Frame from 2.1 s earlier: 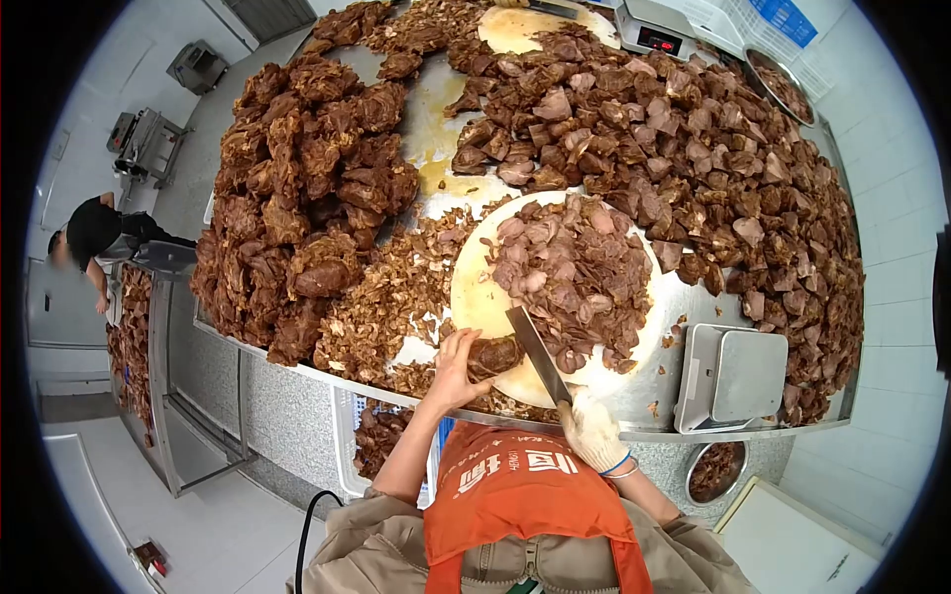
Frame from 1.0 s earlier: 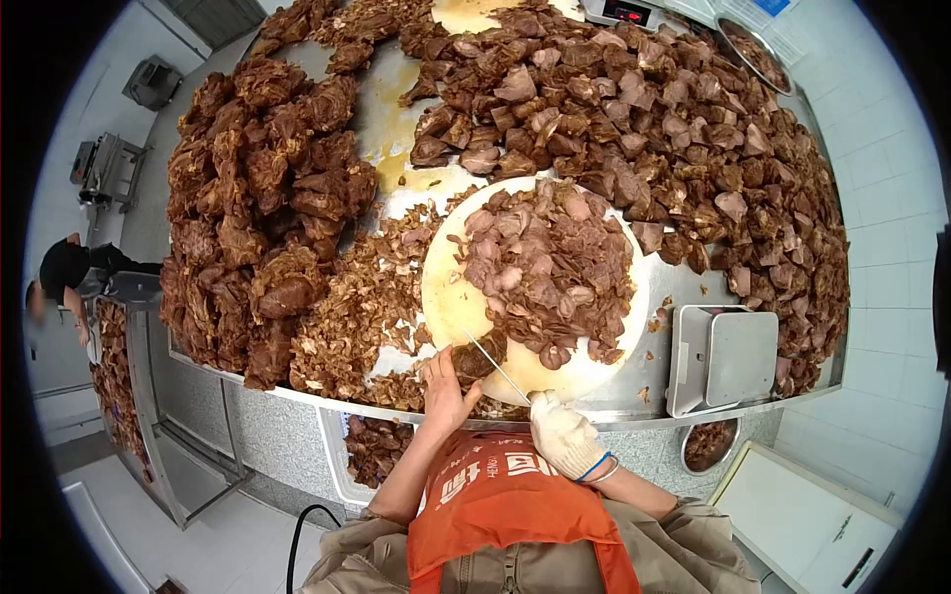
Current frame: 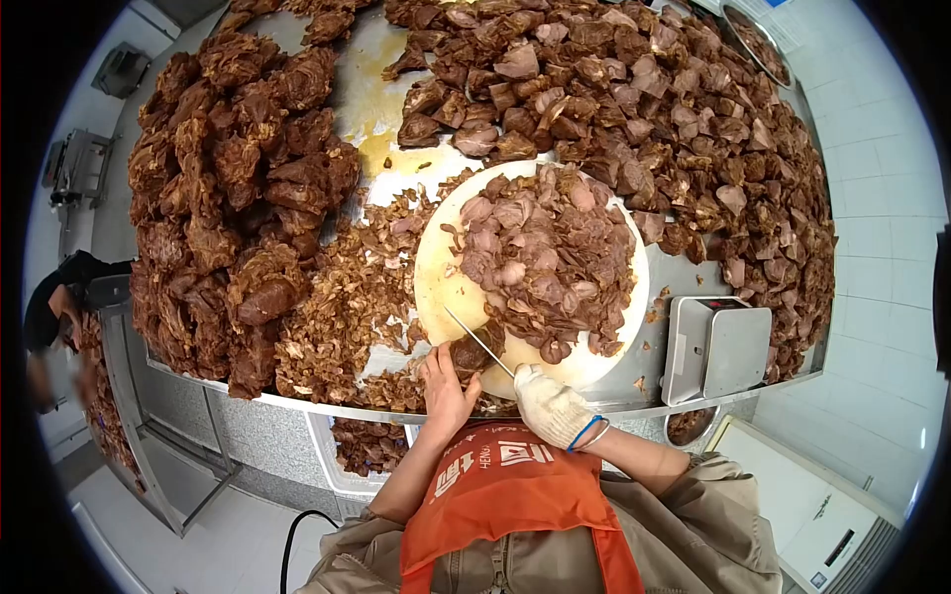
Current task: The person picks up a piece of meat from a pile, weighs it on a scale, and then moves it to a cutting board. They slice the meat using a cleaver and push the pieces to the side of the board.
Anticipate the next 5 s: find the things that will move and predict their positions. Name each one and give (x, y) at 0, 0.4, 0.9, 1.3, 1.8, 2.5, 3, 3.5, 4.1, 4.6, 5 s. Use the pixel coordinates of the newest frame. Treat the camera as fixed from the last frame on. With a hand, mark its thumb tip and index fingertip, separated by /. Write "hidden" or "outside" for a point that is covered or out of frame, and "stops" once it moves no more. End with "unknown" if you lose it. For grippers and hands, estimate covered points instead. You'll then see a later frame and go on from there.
steel cleaver: (483, 345) (467, 331) (539, 381) (615, 385) (596, 383) (647, 422) (804, 369) (604, 366) (504, 382) (501, 375) (504, 370)
large rounded brown meat chunk: (470, 355) (466, 353) (457, 351) (462, 364) (448, 349) (434, 333) (488, 375) (479, 356) (475, 373) (474, 368) (481, 367)
small brown meat piece: hidden hidden (514, 339) (536, 371) (748, 366) (748, 367) hidden hidden hidden hidden hidden
left hand: (474, 377)/(445, 342) (472, 375)/(443, 341) (465, 355)/(428, 319) (519, 376)/(515, 357) (715, 374)/(725, 371) (454, 343)/(419, 315) (502, 383)/(480, 348) (468, 366)/(444, 345) (479, 378)/(456, 360) (480, 375)/(457, 358) (480, 370)/(460, 352)
right hand: (531, 388)/(530, 387) (508, 368)/(509, 365) (579, 420)/(586, 413) (627, 432)/(634, 424) (609, 424)/(610, 416) (657, 455)/(661, 451) (794, 410)/(797, 405) (626, 411)/(626, 402) (542, 428)/(546, 418) (540, 422)/(549, 417) (545, 417)/(552, 399)

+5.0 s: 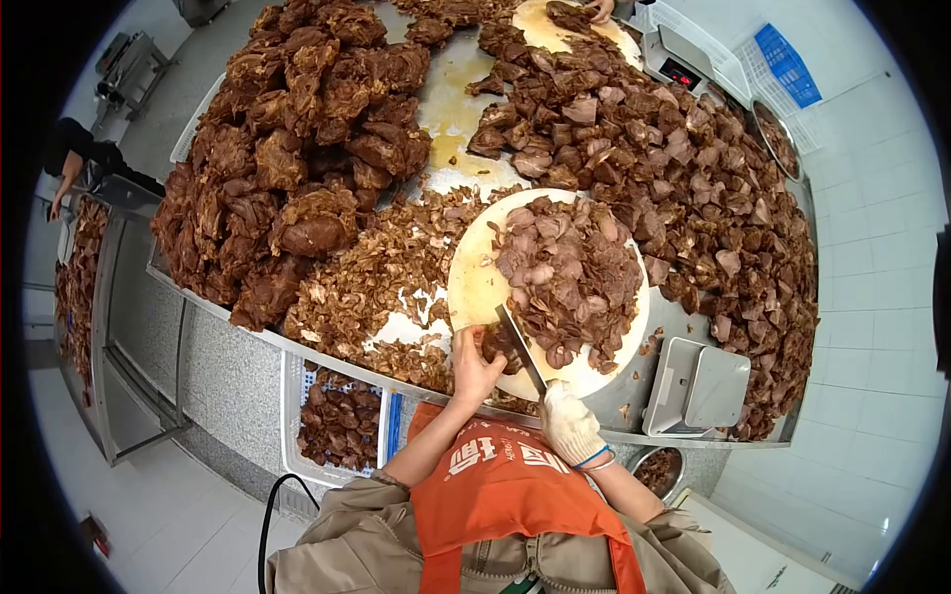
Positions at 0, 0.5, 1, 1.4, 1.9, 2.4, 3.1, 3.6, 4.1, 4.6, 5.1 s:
steel cleaver: (522, 350) (521, 343) (512, 332) (506, 322) (498, 312) (499, 332) (522, 348) (523, 356) hidden hidden hidden
large rounded brown meat chunk: (499, 346) (503, 344) (500, 340) (500, 337) (496, 339) (492, 341) (475, 344) (717, 380) (731, 407) (737, 411) (730, 403)
left hand: (494, 353)/(480, 332) (500, 353)/(487, 331) (494, 351)/(484, 329) (496, 351)/(486, 328) (500, 351)/(486, 334) (490, 354)/(478, 336) (468, 340)/(456, 320) (692, 378)/(721, 367) (711, 372)/(738, 355) (713, 407)/(738, 380) (700, 405)/(729, 383)
right hand: (549, 402)/(560, 384) (547, 394)/(559, 376) (535, 382)/(540, 367) (535, 372)/(539, 363) (526, 359)/(530, 353) (531, 373)/(532, 368) (551, 390)/(553, 389) (554, 406)/(549, 394) (576, 421)/(571, 409) (579, 420)/(573, 408) (566, 415)/(563, 405)

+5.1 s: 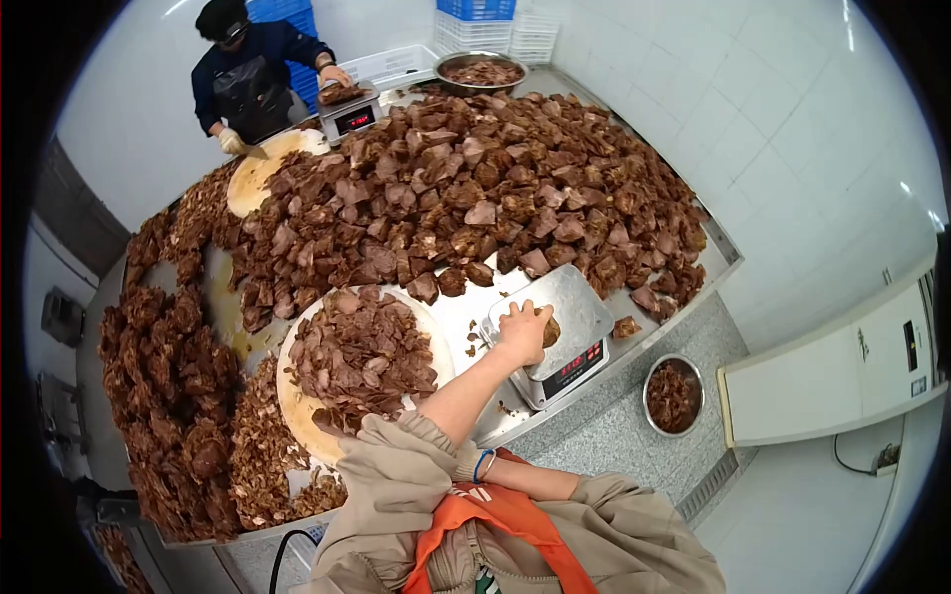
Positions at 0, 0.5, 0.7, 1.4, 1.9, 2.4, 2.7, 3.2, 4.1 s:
steel cleaver: hidden (381, 451) (391, 447) (406, 454) (456, 429) (451, 428) (437, 430) (459, 436) (384, 425)
large rounded brown meat chunk: (545, 330) (330, 454) (342, 472) (327, 471) (318, 471) stops
pinkish-brown cut meat piece: (332, 420) (332, 420) (332, 420) (367, 407) (438, 350) (549, 322) (547, 322) (550, 318) (334, 441)
left hand: (533, 355)/(547, 309) (333, 474)/(306, 431) (342, 485)/(312, 461) (362, 424)/(345, 399) (440, 368)/(415, 361) (532, 349)/(532, 317) (503, 320)/(501, 290) (546, 344)/(535, 300) (353, 460)/(323, 432)
right hand: (419, 460)/(416, 454) (432, 451)/(433, 449) (433, 442)/(436, 438) (446, 459)/(449, 453) (482, 451)/(491, 446) (472, 445)/(477, 439) (468, 450)/(473, 444) (480, 451)/(485, 445) (422, 439)/(428, 428)

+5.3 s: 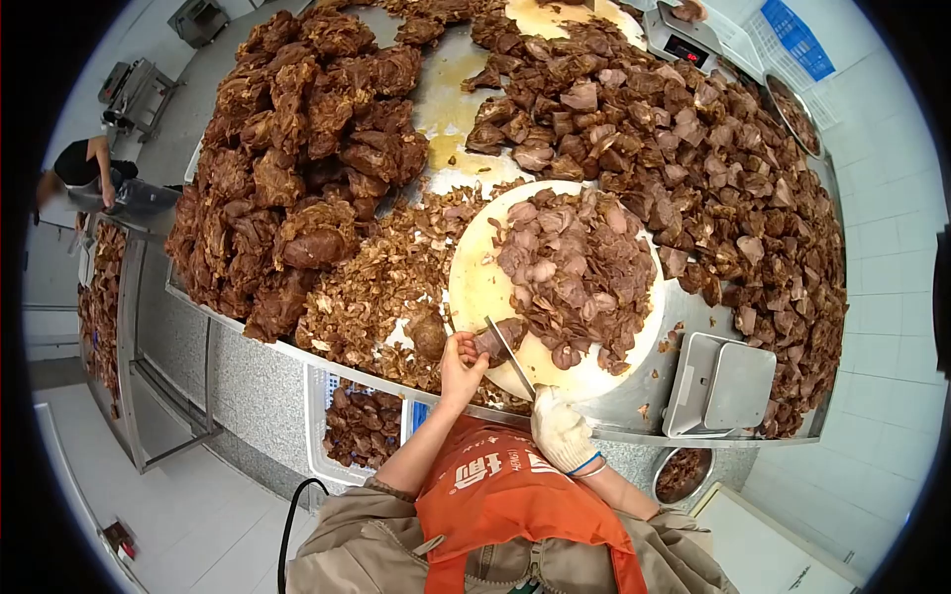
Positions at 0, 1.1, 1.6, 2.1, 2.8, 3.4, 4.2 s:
steel cleaver: (511, 358) (498, 347) (488, 328) (588, 415) (612, 427) (618, 411) (803, 422)
pinkish-brown cut meat piece: (495, 343) (495, 340) (487, 346) (473, 344) (738, 397) (737, 386) hidden
left hand: (485, 355)/(471, 336) (485, 357)/(474, 336) (480, 358)/(471, 334) (489, 355)/(466, 334) (732, 412)/(756, 385) (475, 337)/(452, 291) (508, 346)/(499, 313)
right hand: (542, 408)/(547, 399) (531, 395)/(533, 391) (520, 371)/(519, 356) (613, 454)/(619, 450) (618, 447)/(620, 440) (627, 449)/(633, 442) (786, 459)/(790, 458)

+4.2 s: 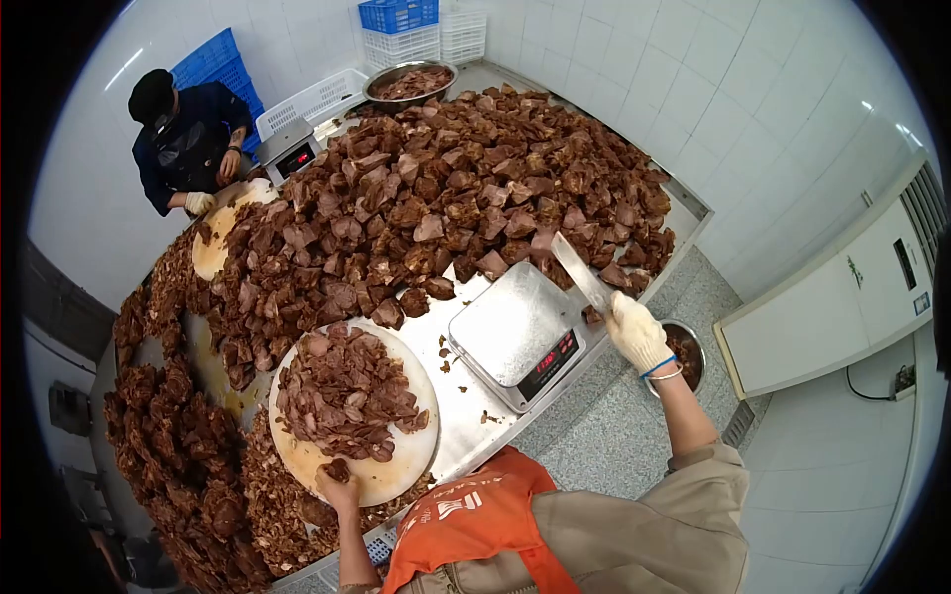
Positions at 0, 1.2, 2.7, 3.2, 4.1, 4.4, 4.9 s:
steel cleaver: (581, 273) (609, 321) (374, 442) (395, 442) (337, 477) (348, 480) (340, 482)
large rounded brown meat chunk: (316, 511) (316, 511) (340, 485) (338, 484) (359, 494) stops
small wedge of meat: (337, 471) (510, 329) hidden hidden hidden hidden hidden
left hand: (350, 478)/(323, 466) (264, 477)/(248, 476) (314, 485)/(317, 476) (354, 496)/(323, 478) (365, 497)/(351, 484) stops
right hand: (610, 314)/(617, 306) (636, 362)/(641, 353) (406, 465)/(413, 466) (428, 461)/(434, 460) (374, 475)/(359, 467) (389, 476)/(379, 468) (378, 477)/(374, 474)

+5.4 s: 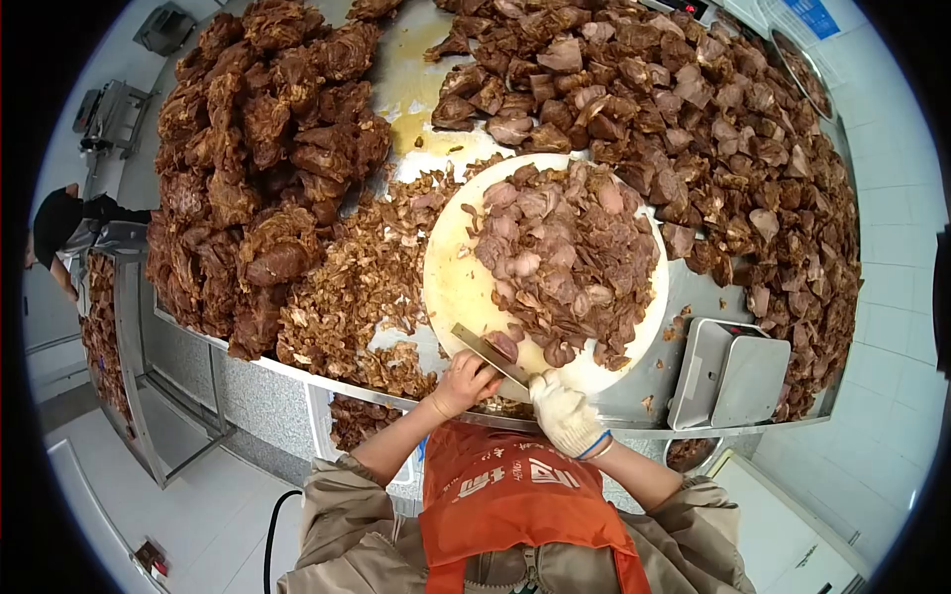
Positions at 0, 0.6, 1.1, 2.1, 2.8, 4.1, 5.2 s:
steel cleaver: (492, 355) (521, 336) (524, 356) (521, 359) (494, 329) hidden hidden
large rounded brown meat chunk: (483, 371) (504, 348) (500, 357) (499, 357) (494, 352) (759, 413) (754, 383)
left hand: (495, 379)/(497, 359) (510, 368)/(510, 347) (508, 365)/(506, 344) (506, 365)/(506, 344) (503, 362)/(503, 346) (743, 417)/(768, 402) (739, 392)/(763, 371)
right hand: (551, 392)/(549, 388) (558, 377)/(561, 371) (579, 397)/(579, 394) (574, 398)/(575, 395) (541, 370)/(541, 365) (558, 383)/(556, 361) (564, 399)/(562, 384)

